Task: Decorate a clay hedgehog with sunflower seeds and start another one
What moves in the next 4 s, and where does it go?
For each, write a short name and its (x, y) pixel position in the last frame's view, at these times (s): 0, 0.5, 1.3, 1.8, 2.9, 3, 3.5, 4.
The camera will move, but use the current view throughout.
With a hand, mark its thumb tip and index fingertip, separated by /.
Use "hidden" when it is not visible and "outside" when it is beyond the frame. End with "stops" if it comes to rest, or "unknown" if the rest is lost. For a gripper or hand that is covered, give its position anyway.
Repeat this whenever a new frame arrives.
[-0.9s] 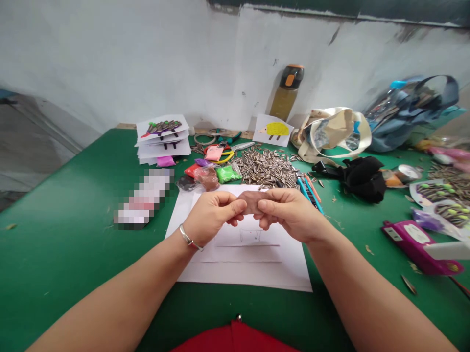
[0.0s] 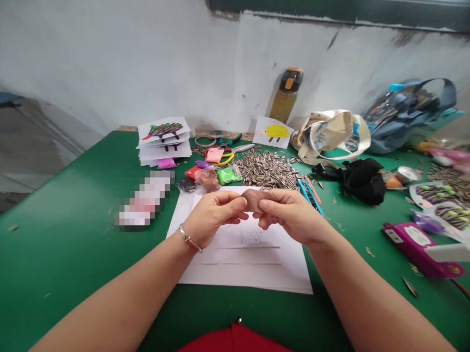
flattened brown clay piece: (255, 200) (253, 200) (252, 205) (250, 209) (249, 214) (248, 214) (252, 211) (252, 207)
left hand: (250, 199)/(247, 206) (251, 207)/(244, 210) (251, 202)/(245, 213) (251, 207)/(242, 217) (258, 224)/(258, 225) (257, 224)/(256, 226) (256, 208)/(248, 219) (255, 205)/(245, 218)
right hand: (259, 203)/(255, 208) (261, 201)/(250, 202) (252, 216)/(247, 214) (254, 210)/(246, 213) (252, 209)/(258, 219) (252, 208)/(258, 218) (255, 205)/(255, 213) (250, 215)/(250, 219)

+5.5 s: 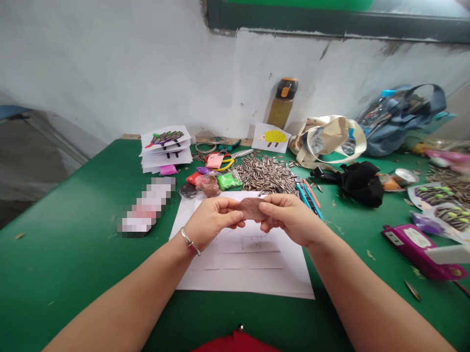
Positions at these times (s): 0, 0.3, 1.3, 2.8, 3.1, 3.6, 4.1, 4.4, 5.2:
flattened brown clay piece: (251, 208) (251, 208) (255, 211) (252, 224) stops
left hand: (249, 216)/(248, 210) (250, 214)/(250, 207) (249, 207)/(246, 201) (240, 222)/(241, 229) (240, 221)/(243, 228) (240, 217)/(242, 228) (239, 218)/(243, 225) stops
right hand: (258, 206)/(258, 212) (259, 204)/(257, 210) (258, 209)/(257, 211) (264, 217)/(264, 226) (264, 217)/(265, 226) (269, 215)/(276, 228) (272, 218)/(275, 229) (273, 220)/(274, 231) (280, 230)/(268, 236)

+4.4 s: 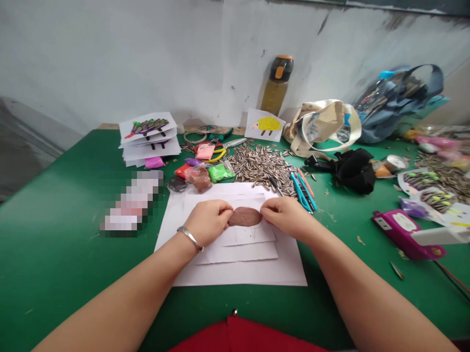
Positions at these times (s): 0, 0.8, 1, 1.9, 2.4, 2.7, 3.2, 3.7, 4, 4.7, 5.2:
flattened brown clay piece: (245, 217) (244, 216) (245, 217) (232, 217) (233, 216) (232, 218) (230, 216) (228, 216) (230, 215) stops
left hand: (231, 212)/(236, 218) (230, 212)/(235, 218) (230, 212)/(235, 218) (227, 208)/(234, 200) (228, 207)/(234, 197) (224, 205)/(230, 200) (219, 208)/(228, 208) (223, 215)/(232, 221) (221, 215)/(231, 217) (220, 221)/(234, 218) (219, 220)/(231, 219)
right hand: (266, 211)/(267, 222) (273, 222)/(261, 228) (268, 217)/(250, 218) (237, 220)/(227, 217) (239, 216)/(229, 218) (238, 215)/(232, 218) (238, 217)/(226, 211) (241, 222)/(229, 219) (242, 223)/(231, 221) (243, 226)/(230, 225) (243, 230)/(227, 224)

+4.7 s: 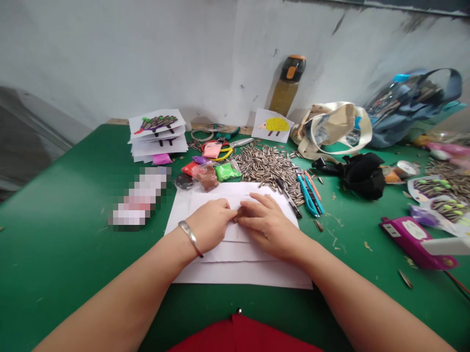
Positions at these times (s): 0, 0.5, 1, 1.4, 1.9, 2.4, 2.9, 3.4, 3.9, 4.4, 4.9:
flattened brown clay piece: (239, 214) (239, 214) (239, 213) (239, 213) (238, 214) (236, 216) (236, 217) (242, 214) (248, 215) (248, 215) (252, 216)
left hand: (226, 219)/(239, 218) (225, 219)/(237, 218) (225, 217)/(236, 222) (224, 216)/(232, 222) (223, 215)/(233, 220) (224, 217)/(234, 223) (222, 216)/(232, 223) (228, 220)/(239, 220) (224, 220)/(242, 211) (226, 220)/(242, 212) (229, 218)/(246, 203)
right hand: (250, 226)/(236, 224) (249, 229)/(233, 223) (252, 227)/(234, 222) (240, 230)/(231, 221) (237, 232)/(231, 221) (239, 228)/(237, 217) (241, 227)/(235, 214) (248, 222)/(243, 205) (257, 214)/(252, 198) (253, 221)/(249, 204) (263, 219)/(258, 206)

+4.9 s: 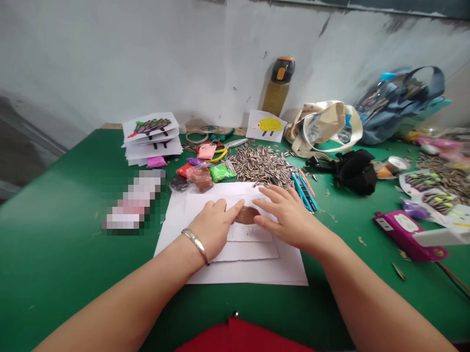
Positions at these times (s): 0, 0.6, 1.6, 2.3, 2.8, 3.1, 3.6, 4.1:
right hand: (257, 217)/(253, 205) (261, 226)/(254, 210) (264, 235)/(257, 221) (264, 240)/(261, 229) (265, 241)/(261, 233) (265, 236)/(258, 230) (262, 240)/(257, 236) (252, 243)/(239, 224)

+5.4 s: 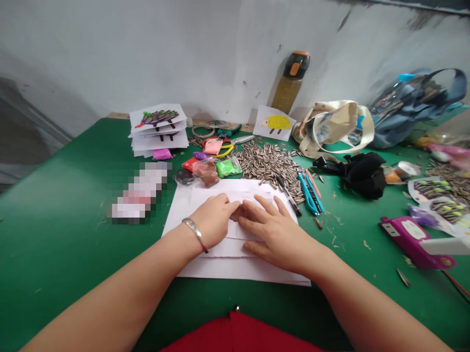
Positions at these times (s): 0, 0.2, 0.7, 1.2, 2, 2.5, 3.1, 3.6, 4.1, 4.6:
right hand: (246, 245)/(236, 222) (247, 241)/(236, 221) (248, 239)/(235, 223) (254, 235)/(241, 219) (253, 238)/(242, 226) (258, 235)/(244, 222) (263, 234)/(254, 227) (263, 235)/(259, 237) (267, 233)/(262, 237) (271, 231)/(266, 237)

